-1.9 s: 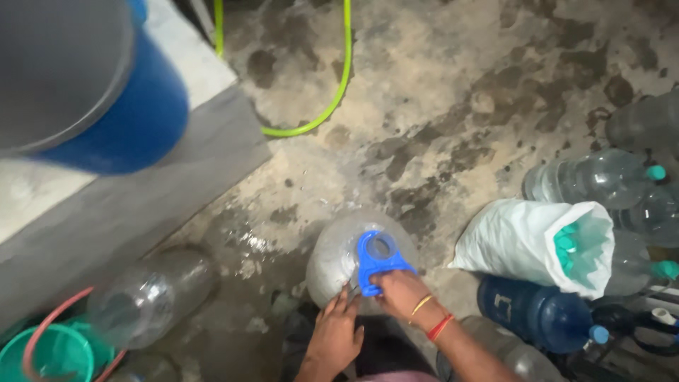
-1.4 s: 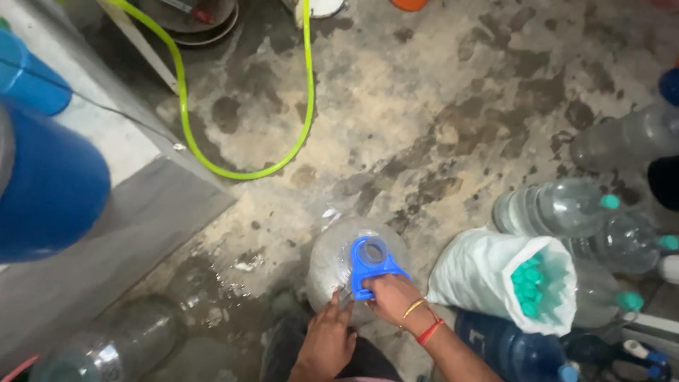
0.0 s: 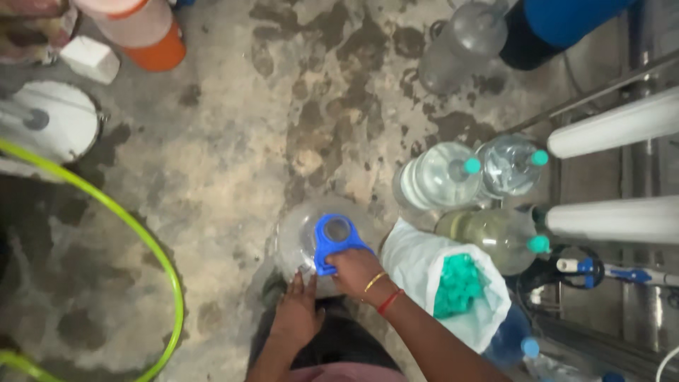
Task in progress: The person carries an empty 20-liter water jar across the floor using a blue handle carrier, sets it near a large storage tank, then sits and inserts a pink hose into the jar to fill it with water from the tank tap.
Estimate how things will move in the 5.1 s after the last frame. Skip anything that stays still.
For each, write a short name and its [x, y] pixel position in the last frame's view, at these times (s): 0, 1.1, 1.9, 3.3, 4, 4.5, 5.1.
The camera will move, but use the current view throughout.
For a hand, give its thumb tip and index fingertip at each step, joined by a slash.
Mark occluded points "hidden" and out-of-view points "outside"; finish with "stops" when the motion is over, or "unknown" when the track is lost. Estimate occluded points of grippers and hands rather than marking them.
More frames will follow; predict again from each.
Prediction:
clear 20-liter water jar: [321, 242] [394, 150] [414, 141] [409, 121] stops
blue jar carrier handle: [337, 244] [426, 109] [432, 107] [361, 144] [251, 322] outside outside
left hand: [324, 309]/[313, 268] [340, 213]/[328, 183] [361, 213]/[357, 194] [350, 150]/[355, 153] [255, 333]/[263, 322] outside outside
right hand: [335, 277]/[331, 270] [419, 128]/[416, 122] [411, 117]/[414, 121] [387, 177]/[374, 173] [301, 313]/[282, 324] outside outside

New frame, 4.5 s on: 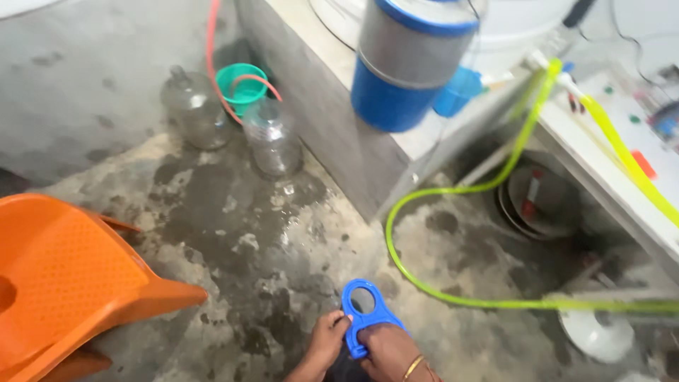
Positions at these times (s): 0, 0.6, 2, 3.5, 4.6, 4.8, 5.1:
clear 20-liter water jar: [273, 138] [273, 138] [273, 138] [263, 166] [296, 311] [306, 346] outside
blue jar carrier handle: [366, 315] [314, 221] [263, 114] [264, 162] [291, 322] [301, 369] outside
left hand: [352, 312]/[353, 323] [297, 234]/[305, 233] [202, 153]/[214, 165] [204, 155]/[208, 164] [239, 281]/[246, 284] [259, 296]/[264, 297] [284, 312]/[290, 314]
right hand: [367, 359]/[365, 350] [321, 243]/[318, 244] [245, 126]/[249, 124] [243, 166]/[247, 168] [271, 307]/[274, 311] [283, 351]/[284, 355] outside

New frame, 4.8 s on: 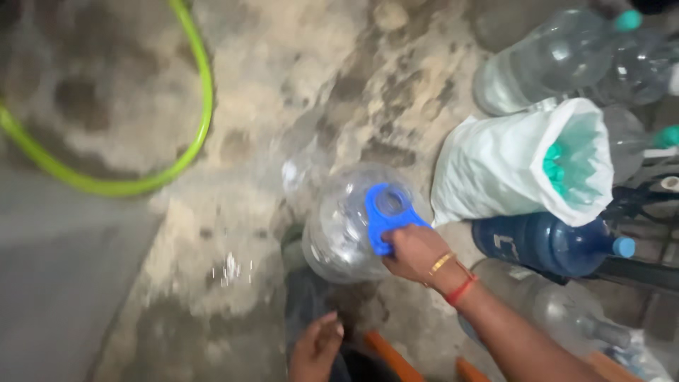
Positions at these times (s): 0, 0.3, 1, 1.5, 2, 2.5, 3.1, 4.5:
clear 20-liter water jar: [361, 223] [398, 162] [466, 74] [463, 83] [457, 94] [452, 94] [452, 94] hidden
blue jar carrier handle: [392, 218] [444, 153] [512, 62] [481, 93] [474, 111] [487, 97] [482, 109] hidden
left hand: [345, 320]/[338, 307] [342, 275]/[337, 262] [404, 212]/[394, 201] [415, 204]/[406, 196] [425, 204]/[416, 196] [417, 213]/[409, 207] [407, 215]/[401, 208] outside
right hand: [388, 252]/[390, 247] [431, 188]/[435, 178] [492, 78]/[496, 79] [453, 106]/[463, 120] [440, 126]/[453, 134] [449, 118]/[462, 128] [449, 127]/[461, 131] outside

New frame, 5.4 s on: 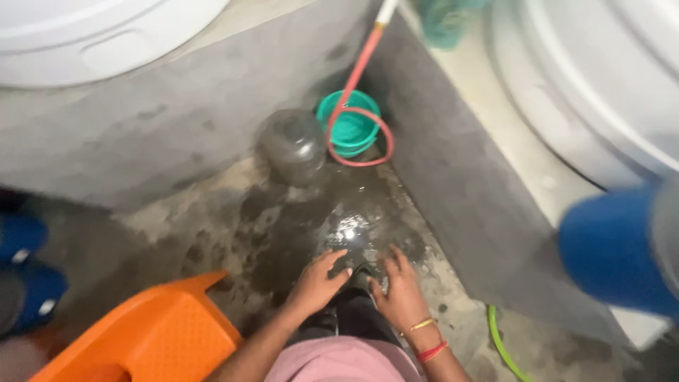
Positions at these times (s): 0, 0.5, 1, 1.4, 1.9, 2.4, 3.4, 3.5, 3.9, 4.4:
clear water jar marked HP: [293, 144] [293, 144] [293, 144] [293, 144] [293, 144] [293, 144] [352, 193] [359, 204] [382, 218] [387, 208]
orange plastic chair: [143, 340] [178, 287] [223, 217] [233, 204] [250, 233] [268, 263] hidden hidden hidden hidden
left hand: [350, 271]/[345, 247] [231, 270]/[223, 254] [258, 216]/[255, 203] [260, 220]/[258, 204] [267, 195]/[266, 176] [286, 159]/[278, 122] [353, 198]/[365, 179] [359, 202]/[374, 179] [346, 189]/[354, 174] [327, 162]/[338, 155]
right hand: [370, 280]/[380, 253] [344, 220]/[353, 198] [288, 164]/[310, 142] [303, 173]/[326, 163] [331, 186]/[350, 178] [321, 201]/[334, 193] [348, 192]/[364, 183] [360, 196]/[377, 188] [395, 208]/[414, 210] [401, 205]/[421, 213]

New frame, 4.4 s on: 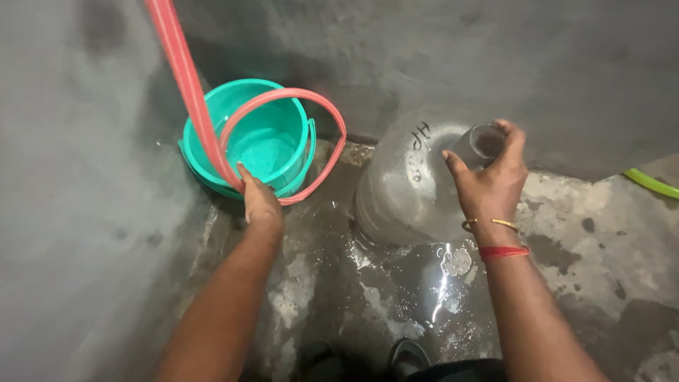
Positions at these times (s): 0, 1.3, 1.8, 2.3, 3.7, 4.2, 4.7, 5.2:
pink hose: [260, 195] [252, 289] [268, 315] [303, 308] [352, 286] [379, 364] [355, 353] [370, 373]
left hand: [261, 218]/[264, 195] [316, 205]/[309, 220] [346, 198]/[342, 195] [368, 278]/[368, 239] [426, 273]/[415, 258] [425, 347]/[429, 321] [411, 338]/[403, 294] [431, 364]/[420, 326]
right hand: [446, 153]/[497, 124] [344, 196]/[354, 189] [386, 185]/[363, 183] [356, 194]/[353, 202] [454, 151]/[467, 107] [561, 226]/[581, 176] [501, 208]/[515, 170] [563, 222]/[540, 185]

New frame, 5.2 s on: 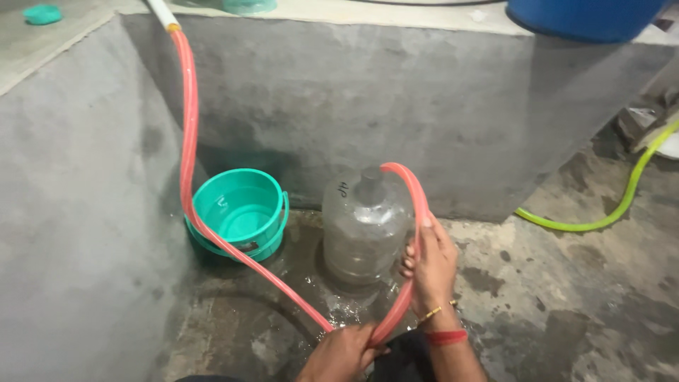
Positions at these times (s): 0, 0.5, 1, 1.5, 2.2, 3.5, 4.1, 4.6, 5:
pink hose: [331, 330] [296, 264] [281, 246] [281, 278] [317, 308] [202, 134] [199, 129] [145, 86] [144, 91]
left hand: [384, 354]/[374, 329] [215, 100]/[203, 89] [198, 90]/[170, 64] [198, 122]/[167, 114] [375, 313]/[377, 307] [85, 4]/outside [113, 18]/[90, 11] [125, 24]/outside [150, 20]/outside
right hand: [425, 224]/[417, 209] [391, 235]/[387, 224] [409, 261]/[422, 237] [393, 247]/[404, 230] [379, 223]/[390, 205] [157, 55]/[159, 18] [164, 93]/[173, 88] [169, 101]/[178, 91] [169, 107]/[179, 93]

